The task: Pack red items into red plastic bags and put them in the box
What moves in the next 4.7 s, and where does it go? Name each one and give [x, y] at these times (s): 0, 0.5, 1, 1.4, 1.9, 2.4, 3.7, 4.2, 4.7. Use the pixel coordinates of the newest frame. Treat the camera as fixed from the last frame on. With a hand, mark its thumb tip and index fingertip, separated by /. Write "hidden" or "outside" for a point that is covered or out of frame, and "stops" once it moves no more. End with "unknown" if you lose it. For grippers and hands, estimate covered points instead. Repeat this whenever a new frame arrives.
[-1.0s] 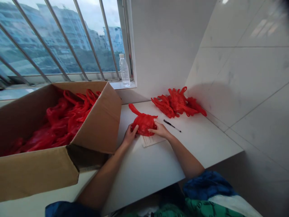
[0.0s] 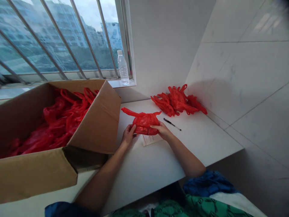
red plastic bag: [146, 123] [147, 125] [146, 128] [147, 128] [146, 127] [146, 127] [150, 141] [98, 130] outside
left hand: [136, 125]/[135, 126] [141, 129]/[139, 132] [138, 128]/[135, 126] [144, 127]/[144, 121] [146, 130]/[145, 122] [146, 130]/[145, 122] [147, 133]/[147, 130] unknown
right hand: [150, 126]/[149, 120] [152, 127]/[149, 125] [156, 125]/[155, 124] [150, 124]/[148, 117] [148, 128]/[149, 121] [149, 129]/[149, 121] [159, 118]/[157, 119] [154, 124]/[152, 124] [154, 129]/[153, 129]

